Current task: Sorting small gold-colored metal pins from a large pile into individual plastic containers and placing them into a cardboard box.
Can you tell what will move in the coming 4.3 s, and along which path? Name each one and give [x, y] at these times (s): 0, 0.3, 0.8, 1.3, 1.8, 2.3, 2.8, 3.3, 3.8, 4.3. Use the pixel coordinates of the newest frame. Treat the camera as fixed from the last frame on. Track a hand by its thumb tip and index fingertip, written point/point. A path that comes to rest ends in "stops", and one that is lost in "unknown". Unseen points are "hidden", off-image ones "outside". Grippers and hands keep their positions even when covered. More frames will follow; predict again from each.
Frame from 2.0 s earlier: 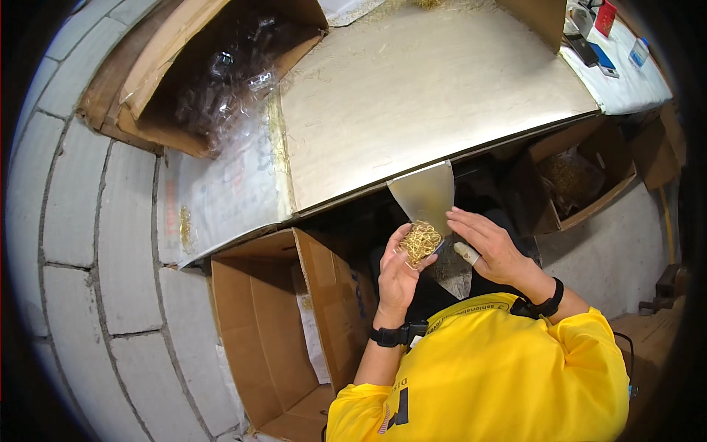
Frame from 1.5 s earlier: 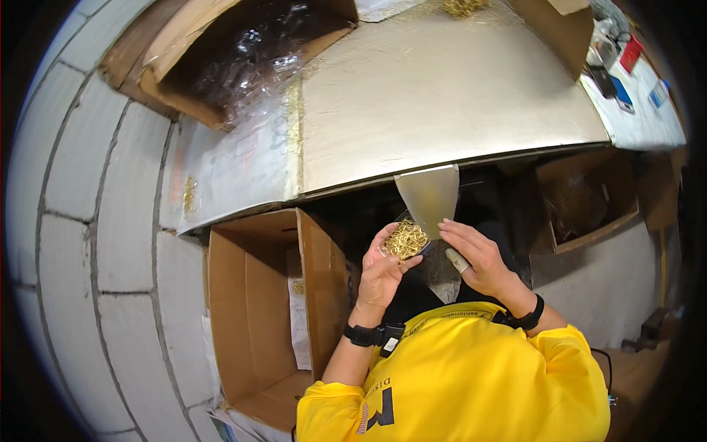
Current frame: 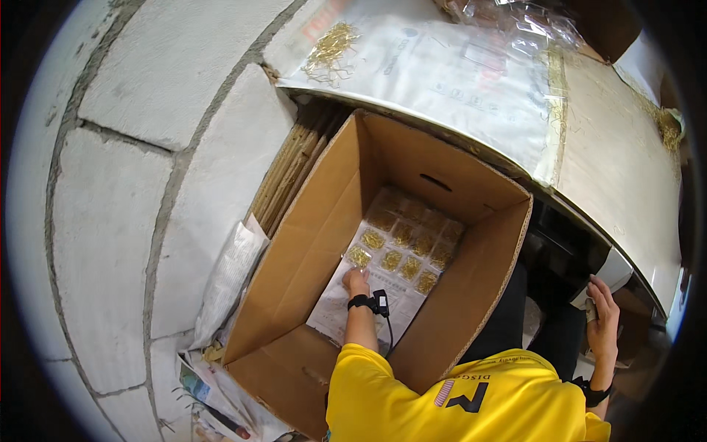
clear plastic pin container: hidden hidden hidden [568, 115] [607, 165] [523, 290] [539, 301] [533, 304] [537, 313] [515, 313]
left hand: [358, 268]/[357, 267] [328, 279]/[324, 276] [459, 123]/[453, 105] [561, 124]/[561, 95] [609, 129]/[599, 124] [518, 275]/[520, 274] [544, 276]/[548, 284] [535, 277]/[542, 285] [539, 293]/[544, 297] [518, 295]/[520, 295]
right hand: [598, 307]/[593, 288] [603, 279]/[601, 257] [626, 107]/[628, 96] [609, 113]/[612, 97] [630, 199]/[633, 174] [634, 192]/[642, 182] [597, 253]/[611, 223] [587, 324]/[592, 306] [571, 326]/[575, 309] [637, 173]/[643, 164]

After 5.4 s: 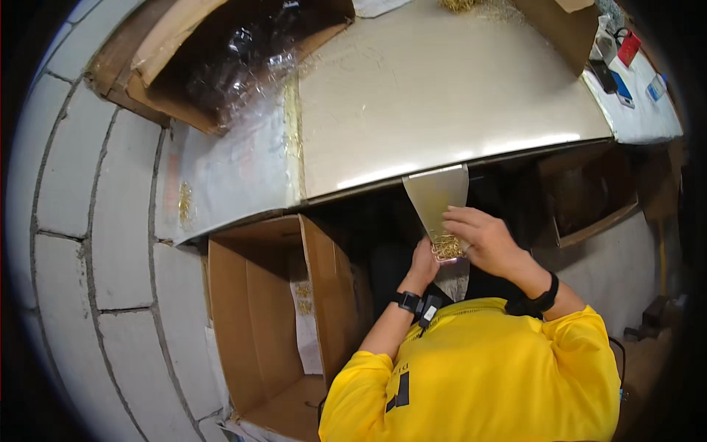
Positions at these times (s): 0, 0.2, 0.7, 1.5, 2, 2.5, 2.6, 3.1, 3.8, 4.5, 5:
clear plastic pin container: [447, 246] [442, 265] [434, 274] [441, 274] [436, 273] [438, 264] [443, 267] [436, 263] [427, 249] [353, 246] [280, 279]
left hand: [431, 233]/[447, 232] [425, 246]/[443, 248] [419, 249]/[438, 249] [414, 247]/[441, 247] [423, 252]/[434, 242] [418, 253]/[433, 244] [427, 255]/[440, 246] [419, 247]/[434, 238] [399, 233]/[421, 227] [324, 230]/[345, 220] [267, 281]/[270, 271]
right hand: [462, 236]/[447, 219] [488, 248]/[481, 235] [456, 279]/[438, 254] [451, 275]/[437, 260] [455, 280]/[439, 266] [468, 268]/[466, 231] [464, 268]/[459, 233] [453, 278]/[442, 256] [439, 277]/[423, 247] [387, 273]/[362, 239] [419, 260]/[391, 236]

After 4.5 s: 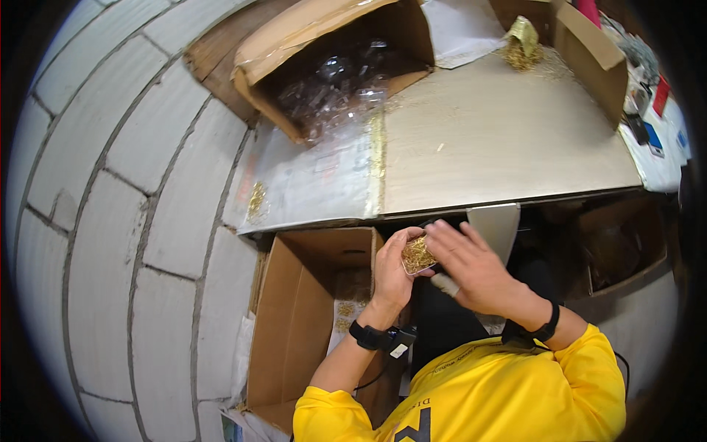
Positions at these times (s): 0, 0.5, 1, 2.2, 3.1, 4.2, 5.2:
clear plastic pin container: [419, 254] [342, 277] [345, 302] [347, 313] [360, 316] [336, 314] [399, 356]
left hand: [397, 236]/[415, 231] [330, 277]/[334, 269] [323, 295]/[340, 288] [347, 322]/[348, 295] [345, 305]/[358, 297] [315, 311]/[326, 303] [391, 354]/[394, 352]
right hand: [446, 278]/[432, 243] [471, 276]/[452, 250] [381, 317]/[352, 293] [370, 328]/[351, 308] [361, 300]/[350, 293] [420, 286]/[407, 274] [488, 294]/[476, 285]

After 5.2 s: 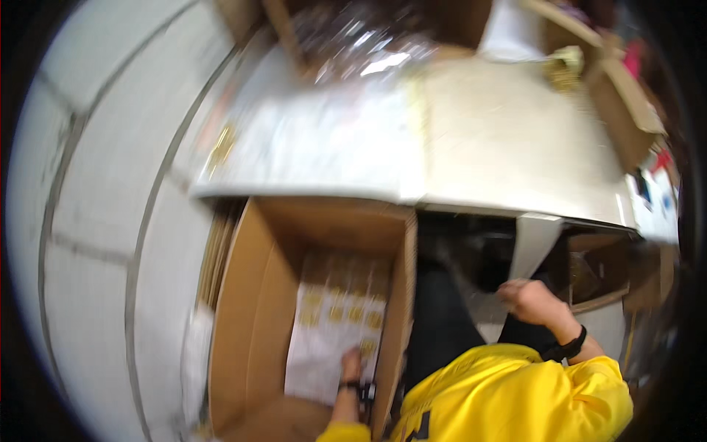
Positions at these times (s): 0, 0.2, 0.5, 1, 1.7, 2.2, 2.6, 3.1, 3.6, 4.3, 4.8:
clear plastic pin container: hidden hidden hidden hidden [502, 133] [493, 102] [493, 123] [470, 282] [498, 293] [492, 304] [512, 297]
empty clear plastic container: hidden hidden hidden [412, 53] [497, 105] [492, 75] stops
left hand: [360, 346]/[361, 343] [356, 345]/[357, 345] [323, 263]/[328, 256] [427, 101]/[405, 79] [500, 136]/[483, 128] [491, 89]/[487, 89] [488, 112]/[484, 110] [458, 258]/[470, 262] [491, 266]/[498, 272] [489, 287]/[495, 290] [500, 272]/[512, 271]
right hand: [514, 305]/[503, 293] [527, 286]/[516, 270] [538, 162]/[530, 153] [447, 79]/[437, 62] [572, 127]/[569, 114] [574, 110]/[585, 109] [538, 130]/[541, 116] [545, 156]/[540, 137] [533, 227]/[538, 194] [536, 297]/[534, 284] [523, 295]/[526, 280]

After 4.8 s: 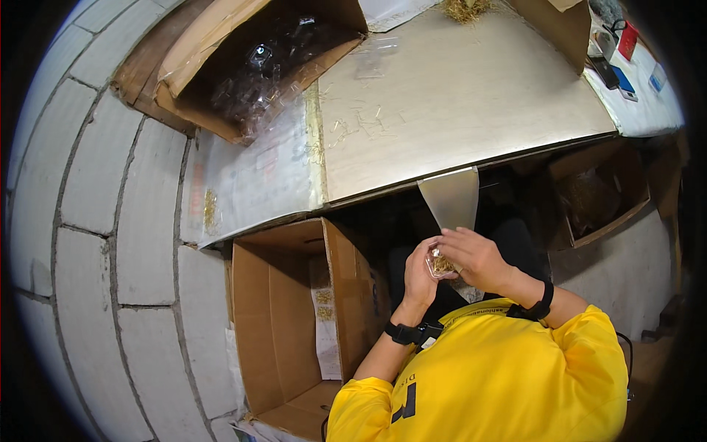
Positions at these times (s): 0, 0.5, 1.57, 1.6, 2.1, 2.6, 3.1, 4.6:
clear plastic pin container: [442, 263] [425, 268] [428, 261] [428, 261] [458, 254] [454, 270] [376, 135] [408, 150]
left hand: [424, 242]/[441, 237] [410, 251]/[420, 245] [423, 260]/[423, 252] [424, 260]/[424, 252] [441, 235]/[455, 235] [436, 253]/[453, 256] [377, 142]/[371, 122] [403, 144]/[403, 133]
right hand: [454, 258]/[443, 244] [432, 270]/[413, 247] [411, 150]/[393, 140] [418, 147]/[401, 137] [442, 193]/[426, 173] [498, 247]/[490, 237] [495, 242]/[486, 227] [442, 132]/[433, 124]

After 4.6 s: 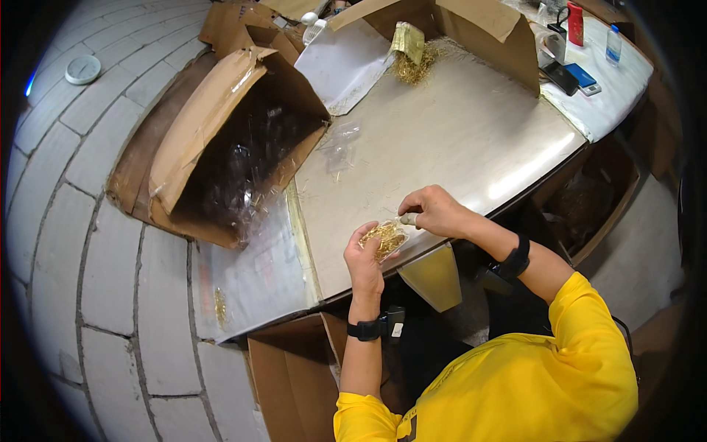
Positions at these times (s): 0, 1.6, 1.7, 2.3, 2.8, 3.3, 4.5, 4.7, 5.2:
clear plastic pin container: [383, 240] [431, 319] [430, 320] [434, 321] [447, 317] [447, 316] [434, 314] [412, 318] [371, 335]
left hand: [376, 237]/[376, 223] [411, 305]/[427, 296] [410, 305]/[426, 296] [413, 311]/[427, 301] [436, 313]/[438, 302] [440, 309]/[439, 299] [404, 307]/[423, 295] [380, 310]/[404, 298] [341, 327]/[365, 318]
right hand: [410, 217]/[401, 210] [443, 323]/[426, 299] [442, 327]/[425, 301] [455, 334]/[439, 312] [462, 297]/[459, 298] [466, 307]/[468, 299] [442, 334]/[424, 310] [430, 344]/[405, 324] [396, 357]/[372, 341]

